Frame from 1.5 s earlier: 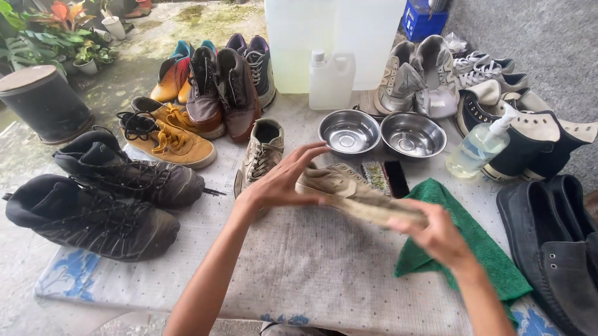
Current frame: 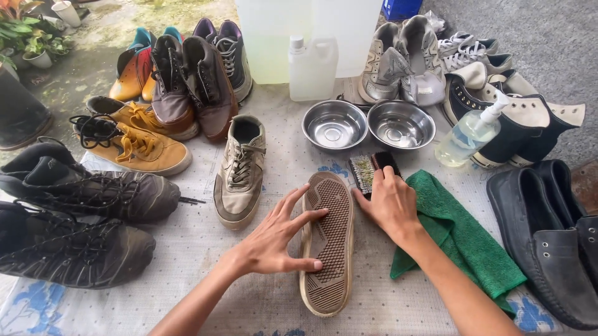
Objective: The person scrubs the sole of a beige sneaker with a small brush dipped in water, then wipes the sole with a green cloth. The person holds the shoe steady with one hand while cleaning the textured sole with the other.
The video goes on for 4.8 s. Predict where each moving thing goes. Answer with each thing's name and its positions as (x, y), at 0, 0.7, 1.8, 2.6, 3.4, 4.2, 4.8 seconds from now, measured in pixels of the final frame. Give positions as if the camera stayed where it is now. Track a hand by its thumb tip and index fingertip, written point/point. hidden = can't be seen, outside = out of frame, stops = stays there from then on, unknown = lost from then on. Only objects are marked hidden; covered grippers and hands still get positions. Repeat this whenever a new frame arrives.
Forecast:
beige sneaker without laces: (327, 243) (327, 239) (332, 224) stops
scrub brush with white bristles: (363, 175) (416, 135) (403, 114) (395, 123) stops
left hand: (319, 268)/(329, 211) (318, 243)/(330, 209) (320, 248)/(317, 182) stops
right hand: (351, 188)/(378, 186) (427, 121)/(407, 124) (397, 121)/(401, 104) (391, 131)/(392, 114) stops

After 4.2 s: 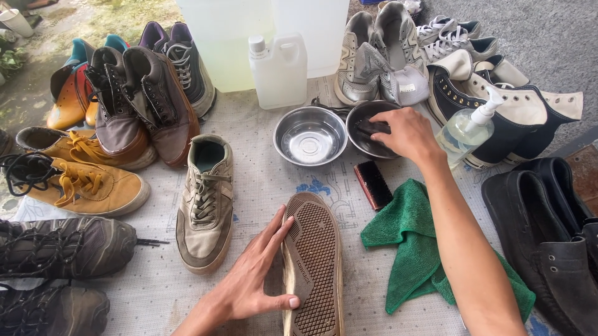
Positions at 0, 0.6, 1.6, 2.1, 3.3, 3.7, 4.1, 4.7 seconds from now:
scrub brush with white bristles: (376, 128) (377, 127) (379, 131) (377, 127) (375, 125) (375, 121) (374, 122) (376, 114)
right hand: (372, 139)/(371, 118) (372, 137)/(372, 118) (370, 125)/(365, 123) (364, 146)/(367, 119) (367, 142)/(368, 109) (371, 135)/(371, 106) (367, 139)/(372, 102) (366, 138)/(376, 97)

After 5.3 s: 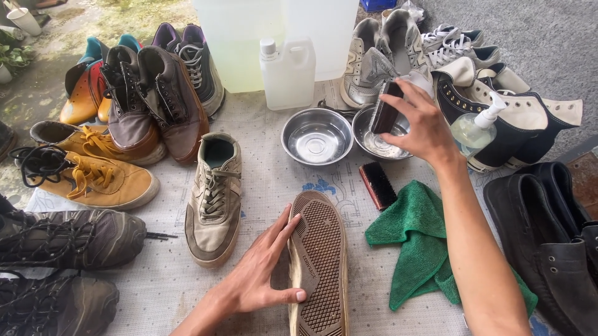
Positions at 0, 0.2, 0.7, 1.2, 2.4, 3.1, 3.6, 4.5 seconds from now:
scrub brush with white bristles: (386, 108) (385, 110) (377, 126) (369, 124) (370, 122) (372, 124) (375, 119) (372, 125)
right hand: (380, 137)/(380, 96) (380, 139)/(377, 97) (373, 144)/(372, 109) (365, 137)/(362, 109) (360, 135)/(362, 107) (360, 134)/(365, 106) (363, 129)/(368, 100) (360, 137)/(363, 112)

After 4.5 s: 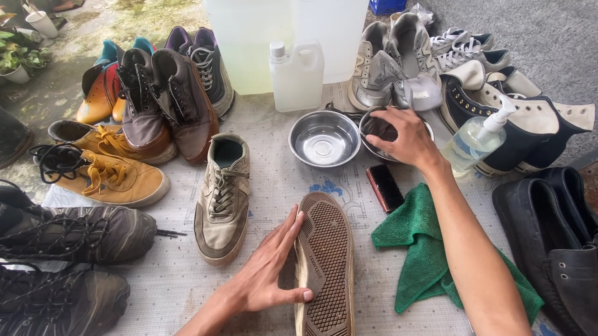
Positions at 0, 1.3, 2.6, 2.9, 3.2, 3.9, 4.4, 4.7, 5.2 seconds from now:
scrub brush with white bristles: (379, 128) (380, 122) (390, 111) (401, 110) (397, 116) (416, 88) (399, 116) (396, 114) (405, 110)
right hand: (367, 139)/(370, 115) (367, 134)/(375, 106) (380, 117)/(384, 97) (398, 104)/(394, 97) (389, 117)/(385, 109) (428, 87)/(415, 83) (393, 114)/(387, 112) (392, 114)/(391, 104) (380, 112)/(402, 103)

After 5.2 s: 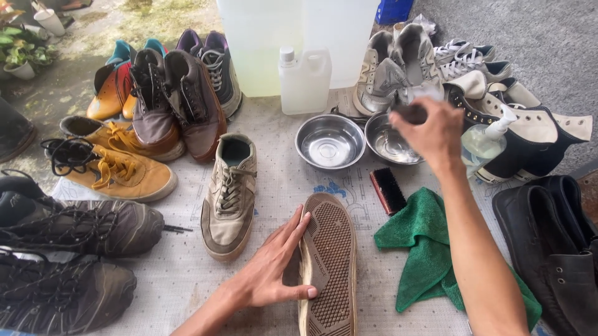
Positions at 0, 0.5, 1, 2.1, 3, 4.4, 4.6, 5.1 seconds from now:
beige sneaker without laces: (329, 267) (329, 266) (329, 269) (311, 268) (314, 261) (313, 270) stops
scrub brush with white bristles: (409, 115) (400, 125) (411, 112) (331, 228) (336, 199) (317, 224) (343, 195) (328, 222)
left hand: (315, 293)/(308, 212) (318, 294)/(308, 213) (331, 292)/(293, 218) (301, 276)/(301, 226) (300, 297)/(298, 248) (304, 304)/(297, 253) stops
right hand: (386, 116)/(407, 108) (384, 129)/(400, 123) (396, 113)/(410, 106) (324, 253)/(320, 217) (329, 220)/(329, 189) (311, 254)/(307, 219) (330, 215)/(333, 185) (323, 248)/(314, 213)

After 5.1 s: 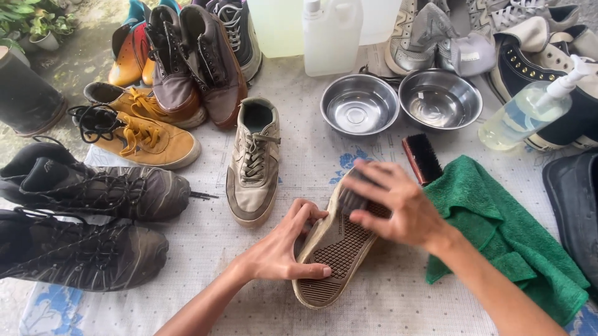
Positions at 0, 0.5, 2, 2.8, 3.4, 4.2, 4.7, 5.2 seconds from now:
scrub brush with white bristles: (357, 192) (352, 202) (368, 171) (371, 182) (365, 191) (364, 191) (381, 180) (353, 201)
right hand: (351, 219)/(342, 183) (347, 223)/(338, 188) (357, 189)/(357, 161) (361, 205)/(356, 174) (356, 214)/(351, 180) (349, 215)/(356, 182) (367, 201)/(376, 172) (339, 227)/(343, 195)

